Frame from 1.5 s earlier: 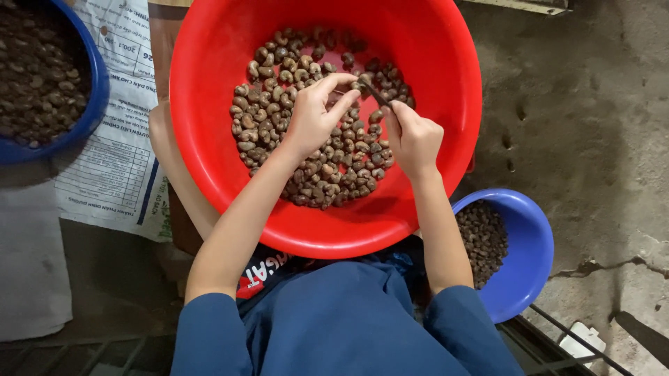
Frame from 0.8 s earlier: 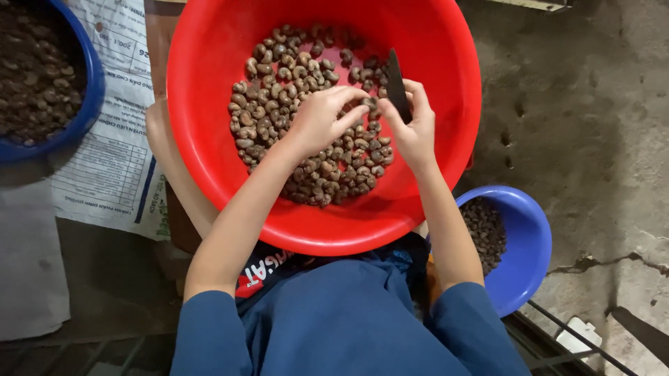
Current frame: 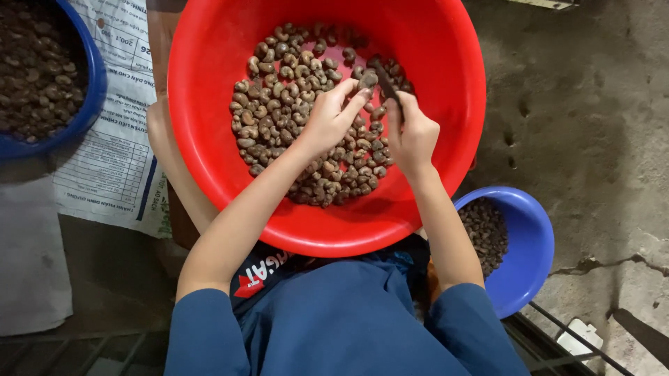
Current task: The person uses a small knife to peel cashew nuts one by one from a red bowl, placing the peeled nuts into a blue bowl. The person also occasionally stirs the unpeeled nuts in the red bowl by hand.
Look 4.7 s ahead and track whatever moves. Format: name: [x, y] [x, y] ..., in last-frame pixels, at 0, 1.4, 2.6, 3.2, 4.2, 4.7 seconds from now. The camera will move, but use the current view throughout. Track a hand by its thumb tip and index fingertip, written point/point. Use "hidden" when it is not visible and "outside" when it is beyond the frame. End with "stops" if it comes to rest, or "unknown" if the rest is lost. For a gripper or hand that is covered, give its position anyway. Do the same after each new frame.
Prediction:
small dark-bladed knife: [390, 90] [399, 92] [497, 78] [454, 53] [437, 56] [426, 57]
cashew nut: [368, 80] [381, 91] hidden hidden hidden hidden
left hand: [366, 93]/[371, 97] [371, 98]/[378, 110] [346, 194]/[348, 171] [316, 123]/[316, 127] [274, 147]/[270, 152] [267, 153]/[259, 151]
right hand: [390, 100]/[389, 95] [401, 103]/[402, 89] [487, 83]/[485, 85] [453, 54]/[446, 59] [433, 59]/[430, 61] [423, 63]/[419, 64]

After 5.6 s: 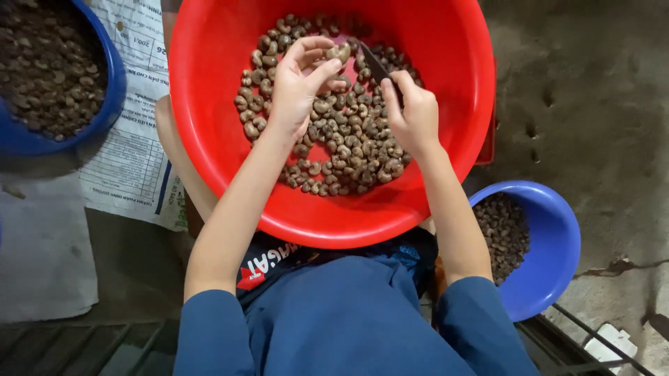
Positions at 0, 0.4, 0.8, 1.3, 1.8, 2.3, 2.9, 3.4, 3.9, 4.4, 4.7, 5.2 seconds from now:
small dark-bladed knife: [382, 74] [381, 77] [376, 81] [387, 72] [397, 75] [376, 71] [380, 82] [398, 77] [395, 77] [384, 84] [395, 71] [416, 64]
cashew nut: [339, 53] [345, 65] [346, 71] [358, 84] [370, 87] [347, 65] [359, 76] [373, 92] [357, 79] [362, 73] [372, 86] hidden
left hand: [337, 66]/[331, 44] [344, 78]/[340, 53] [349, 84]/[334, 52] [357, 90]/[349, 63] [367, 95]/[372, 86] [346, 73]/[348, 76] [359, 85]/[356, 77] [375, 105]/[375, 84] [363, 87]/[369, 73] [358, 89]/[364, 81] [361, 90]/[360, 105] [329, 84]/[338, 90]
right hand: [386, 86]/[387, 80] [389, 84]/[392, 81] [384, 91]/[387, 85] [384, 89]/[382, 81] [375, 89]/[381, 80] [381, 83]/[387, 78] [382, 89]/[382, 85] [384, 94]/[389, 86] [393, 84]/[387, 89] [383, 89]/[383, 89] [388, 84]/[389, 71] [408, 73]/[411, 65]

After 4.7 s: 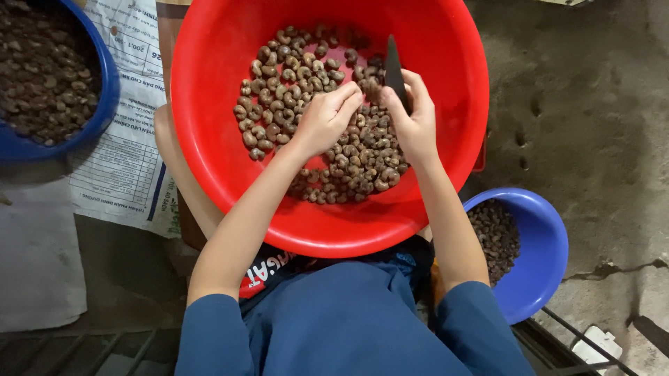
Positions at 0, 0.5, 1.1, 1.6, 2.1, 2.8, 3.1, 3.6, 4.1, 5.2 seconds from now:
small dark-bladed knife: [394, 77] [415, 70] [407, 76] [400, 74] [373, 87] [392, 76] [392, 87] [373, 90] [380, 85] [532, 91]
cashew nut: hidden hidden hidden [379, 74] [352, 80] [376, 106] [374, 102] [352, 85] [359, 85] hidden
left hand: [361, 95]/[360, 110] [328, 88]/[337, 94] [341, 71]/[347, 62] [375, 86]/[380, 71] [351, 86]/[350, 77] [372, 114]/[375, 98] [367, 107]/[378, 121] [351, 92]/[353, 118] [355, 95]/[359, 111] [320, 186]/[310, 186]
right hand: [388, 90]/[388, 77] [408, 79]/[410, 71] [403, 87]/[409, 77] [400, 87]/[399, 83] [375, 95]/[380, 88] [384, 95]/[383, 88] [374, 103]/[378, 94] [377, 99]/[378, 96] [390, 98]/[388, 87] [515, 89]/[517, 94]

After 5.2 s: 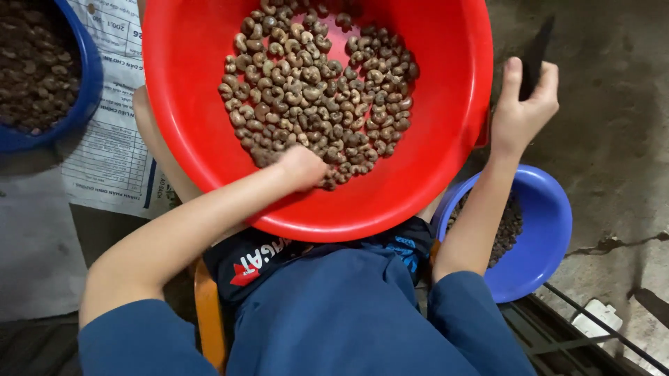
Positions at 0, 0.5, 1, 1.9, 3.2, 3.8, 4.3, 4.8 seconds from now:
small dark-bladed knife: [533, 63] [427, 20] [401, 42] [367, 58] [387, 50] [378, 57] [384, 59] [394, 62]
cashew nut: hidden hidden [353, 77] [337, 47] [358, 62] [348, 58] [365, 84] [372, 80]
left hand: [313, 171]/[303, 171] [353, 111]/[352, 109] [358, 82]/[359, 76] [340, 59]/[334, 39] [356, 77]/[360, 66] [349, 73]/[352, 62] [361, 99]/[358, 77] [360, 87]/[372, 102]
right hand: [514, 61]/[517, 67] [412, 29]/[418, 33] [390, 53]/[393, 52] [378, 71]/[377, 65] [381, 66]/[380, 64] [385, 73]/[384, 61] [363, 83]/[374, 69] [377, 81]/[381, 65]

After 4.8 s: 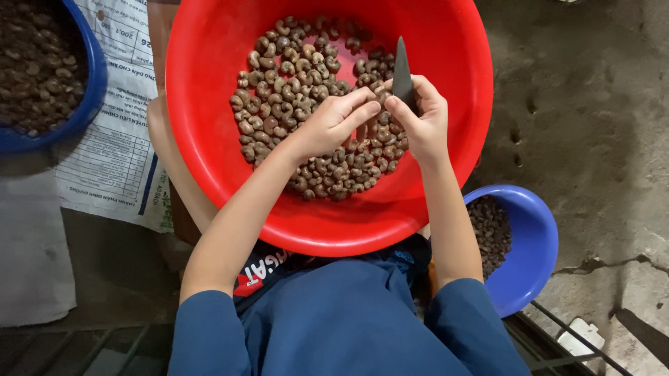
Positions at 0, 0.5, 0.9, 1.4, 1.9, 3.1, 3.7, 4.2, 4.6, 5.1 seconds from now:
small dark-bladed knife: [402, 81] [392, 83] [404, 83] [544, 106] [392, 61] [371, 77] [384, 72] [395, 65] [395, 71] [379, 73]
cashew nut: [383, 97] [372, 79] [386, 101] [529, 104] hidden hidden hidden hidden hidden hidden
cashew nut: hidden hidden hidden hidden [348, 78] [354, 63] [359, 75] [376, 95] [373, 87] [358, 70]
left hand: [373, 104]/[382, 117] [363, 90]/[369, 97] [378, 115]/[367, 111] [300, 113]/[307, 110] [350, 76]/[353, 68] [356, 78]/[359, 62] [359, 89]/[357, 70] [373, 112]/[376, 86] [368, 98]/[375, 91] [358, 84]/[365, 74]
right hand: [386, 98]/[390, 84] [396, 96]/[400, 87] [381, 110]/[388, 92] [518, 104]/[530, 102] [376, 79]/[382, 64] [383, 88]/[385, 83] [390, 83]/[393, 83] [386, 91]/[387, 79] stops

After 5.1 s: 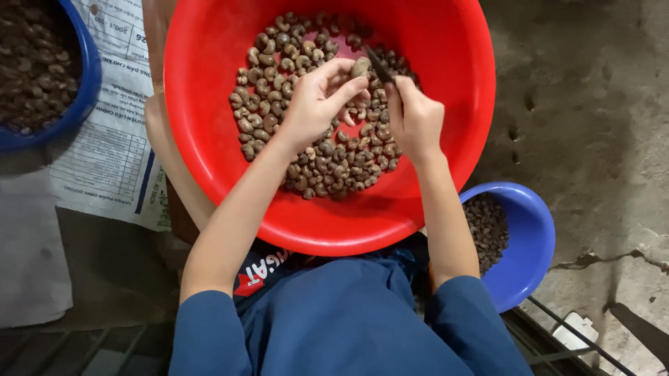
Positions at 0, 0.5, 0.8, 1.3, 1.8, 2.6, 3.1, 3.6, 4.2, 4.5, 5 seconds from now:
small dark-bladed knife: [383, 72] [385, 71] [391, 69] [408, 63] [407, 67] [388, 69] [411, 68] [553, 116] [440, 74] [390, 95] [393, 100]
cashew nut: [362, 69] [364, 78] [373, 84] [387, 95] [370, 70] [367, 74] [389, 102] hidden hidden hidden hidden
cashew nut: hidden hidden hidden hidden hidden hidden hidden hidden [394, 99] [375, 88] [380, 92]
left hand: [362, 83]/[369, 73] [364, 93]/[361, 69] [370, 102]/[370, 76] [389, 109]/[389, 84] [372, 84]/[375, 68] [363, 81]/[368, 77] [386, 117]/[387, 90] [364, 132]/[363, 126] [393, 112]/[388, 114] [375, 94]/[380, 93] [375, 105]/[379, 93]
right hand: [392, 87]/[389, 78] [395, 84]/[397, 78] [397, 86]/[398, 84] [401, 89]/[401, 79] [394, 86]/[397, 82] [391, 87]/[389, 78] [395, 95]/[400, 81] [532, 113]/[544, 122] [440, 89]/[436, 87] [396, 108]/[400, 104] [397, 110]/[402, 104]

